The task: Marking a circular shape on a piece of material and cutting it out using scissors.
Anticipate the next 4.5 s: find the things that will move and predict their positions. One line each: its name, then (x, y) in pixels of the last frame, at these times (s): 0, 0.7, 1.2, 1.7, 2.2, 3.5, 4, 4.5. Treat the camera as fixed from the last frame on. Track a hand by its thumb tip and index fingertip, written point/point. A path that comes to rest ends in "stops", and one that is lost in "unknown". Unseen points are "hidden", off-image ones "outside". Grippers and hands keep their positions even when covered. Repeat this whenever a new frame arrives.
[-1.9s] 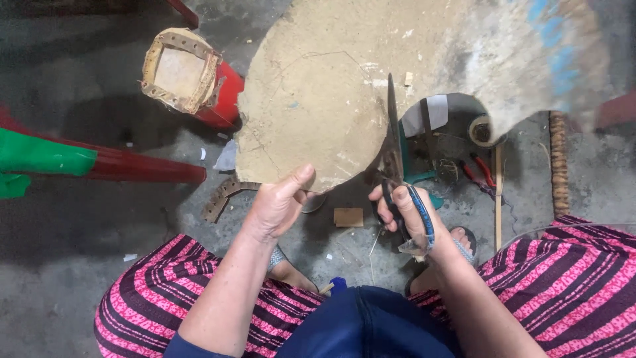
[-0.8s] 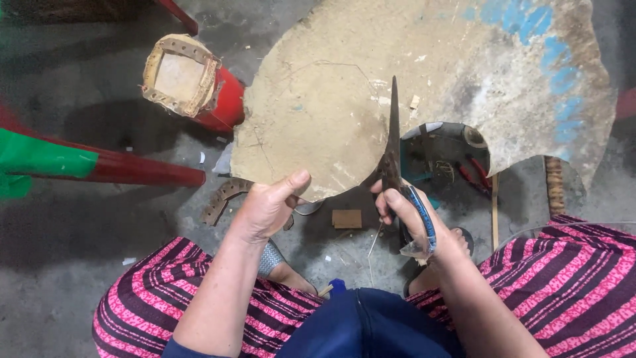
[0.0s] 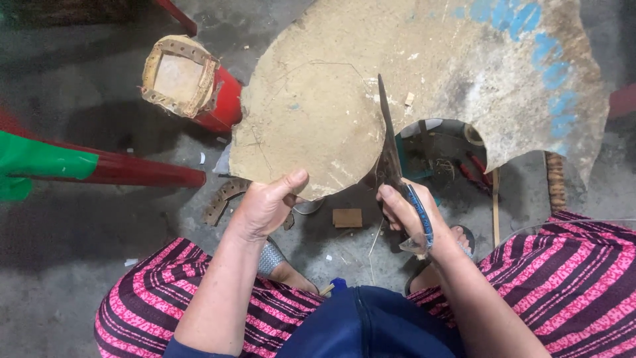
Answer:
beige hide sheet with traced circle: (368, 87) (373, 95) (372, 95) (372, 104) (374, 107) (375, 91) (386, 92) (399, 67)
large blue-handled scissors: (393, 169) (397, 173) (398, 172) (398, 174) (399, 173) (404, 150) (414, 149) (428, 129)
left hand: (297, 180)/(292, 159) (295, 193)/(290, 167) (302, 187)/(299, 166) (293, 194)/(290, 167) (297, 189)/(295, 162) (285, 174)/(287, 141) (292, 169)/(297, 134) (323, 179)/(334, 158)
right hand: (385, 187)/(380, 203) (404, 186)/(374, 205) (396, 189)/(382, 203) (409, 190)/(379, 194) (401, 186)/(383, 201) (406, 156)/(385, 189) (413, 165)/(400, 189) (431, 147)/(392, 172)

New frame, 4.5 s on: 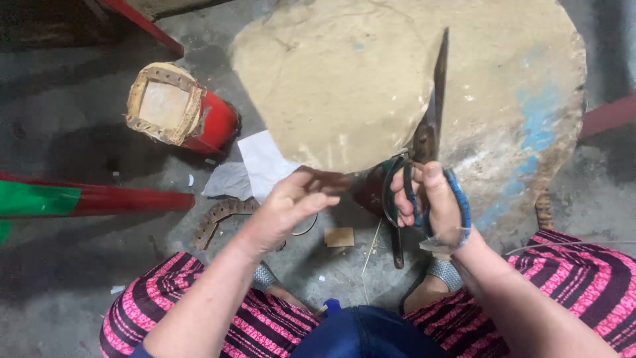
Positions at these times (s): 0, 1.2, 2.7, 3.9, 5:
beige hide sheet with traced circle: (397, 87) (375, 106) (363, 107) (360, 98) (377, 117)
large blue-handled scissors: (427, 147) (400, 159) (403, 157) (397, 151) (404, 162)
left hand: (324, 198)/(334, 176) (335, 156)/(351, 155) (338, 173)/(331, 152) (318, 157)/(318, 131) (329, 172)/(329, 147)
right hand: (431, 165)/(392, 189) (416, 164)/(377, 189) (411, 166)/(382, 189) (418, 173)/(373, 174) (392, 183)/(400, 210)

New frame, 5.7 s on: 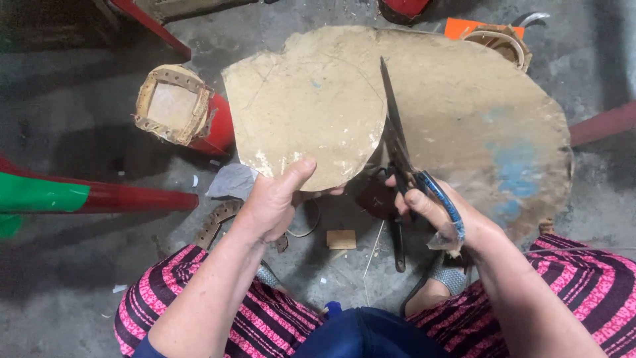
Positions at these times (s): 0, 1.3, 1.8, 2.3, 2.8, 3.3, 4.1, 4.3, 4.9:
beige hide sheet with traced circle: (373, 117) (366, 119) (364, 117) (345, 116) (350, 123) (355, 125) (343, 131) (345, 135) (344, 139)
large blue-handled scissors: (401, 161) (408, 165) (409, 162) (408, 168) (411, 164) (416, 163) (411, 172) stops
left hand: (310, 164)/(320, 148) (317, 176)/(321, 146) (312, 173)/(315, 142) (305, 174)/(310, 146) (318, 181)/(330, 160) (314, 181)/(326, 160) (310, 180)/(323, 167) (313, 185)/(325, 178) (315, 185)/(326, 168)
right hand: (407, 188)/(391, 196) (396, 183)/(389, 185) (404, 187)/(409, 198) (412, 186)/(407, 208) (422, 175)/(394, 187) (415, 177)/(402, 193) (422, 181)/(407, 197) (426, 183)/(398, 190) (410, 188)/(411, 209)

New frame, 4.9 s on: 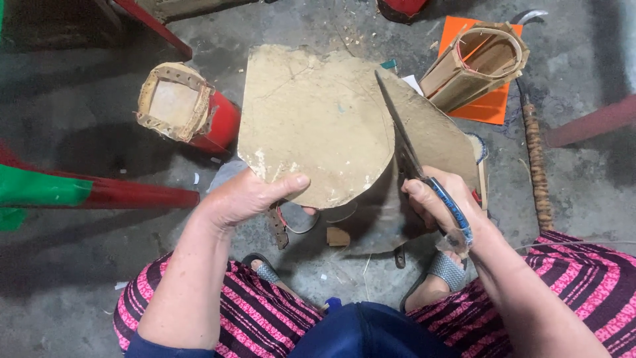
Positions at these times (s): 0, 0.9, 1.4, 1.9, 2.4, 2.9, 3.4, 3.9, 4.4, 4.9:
beige hide sheet with traced circle: (343, 133) (331, 102) (330, 113) (334, 105) stops
large blue-handled scissors: (411, 167) (397, 169) (394, 164) (402, 164) (405, 165) (404, 164) (407, 163) (410, 165) (405, 168) (411, 167)
left hand: (313, 180)/(325, 162) (325, 155)/(319, 136) (317, 150)/(313, 132) (326, 159)/(324, 139) (330, 158)/(328, 138) (327, 155)/(323, 135) (324, 166)/(325, 144) (322, 165)/(325, 144) (318, 165)/(321, 145) (317, 169)/(323, 150)
right hand: (410, 183)/(411, 204) (388, 193)/(381, 179) (392, 191)/(380, 188) (404, 182)/(385, 176) (392, 184)/(386, 185) (396, 185)/(394, 197) (409, 175)/(394, 183) (407, 178)/(398, 193) stops

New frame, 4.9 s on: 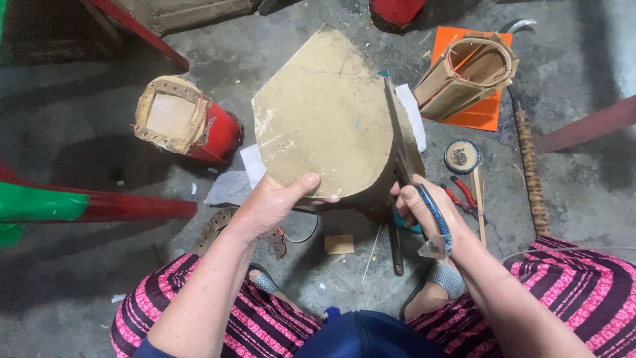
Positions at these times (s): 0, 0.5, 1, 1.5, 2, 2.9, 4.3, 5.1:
beige hide sheet with traced circle: (328, 117) (323, 118) (327, 124) (320, 124) (326, 133) (323, 129) (319, 141) (320, 104)
large blue-handled scissors: (405, 175) (404, 176) (408, 177) (408, 177) (403, 180) (406, 179) (404, 177) (404, 161)
left hand: (314, 179)/(319, 160) (309, 174)/(314, 157) (309, 181)/(315, 160) (303, 180)/(310, 159) (310, 187)/(316, 169) (308, 183)/(314, 165) (300, 191)/(305, 167) (320, 178)/(313, 148)
right hand: (405, 185)/(393, 202) (403, 187)/(401, 211) (406, 185)/(397, 208) (406, 192)/(404, 214) (406, 190)/(390, 201) (405, 191)/(406, 218) (408, 194)/(403, 209) (396, 188)/(387, 196)

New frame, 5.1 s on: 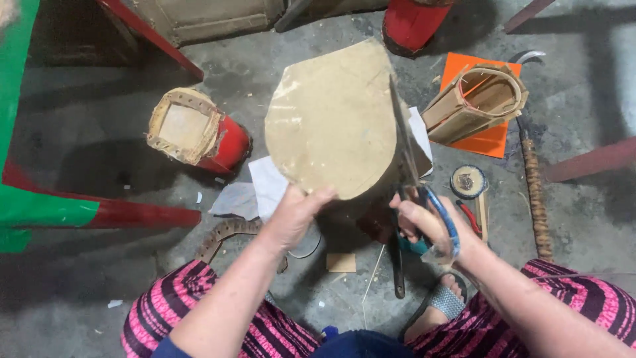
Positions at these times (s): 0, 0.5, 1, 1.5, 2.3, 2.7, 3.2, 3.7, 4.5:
beige hide sheet with traced circle: (333, 119) (337, 124) (336, 125) (334, 124) (342, 135) (340, 134) (349, 142) stops
left hand: (329, 191)/(323, 161) (336, 184)/(330, 156) (333, 187)/(330, 156) (333, 187)/(327, 156) (333, 194)/(335, 169) (330, 194)/(332, 167) (334, 201)/(338, 177) stops
right hand: (403, 205)/(393, 212) (434, 201)/(393, 198) (416, 198)/(401, 204) (413, 208)/(408, 226) (427, 196)/(408, 210) (427, 197)/(417, 221) (437, 197)/(406, 199) (430, 199)/(415, 215) (431, 196)/(409, 204)

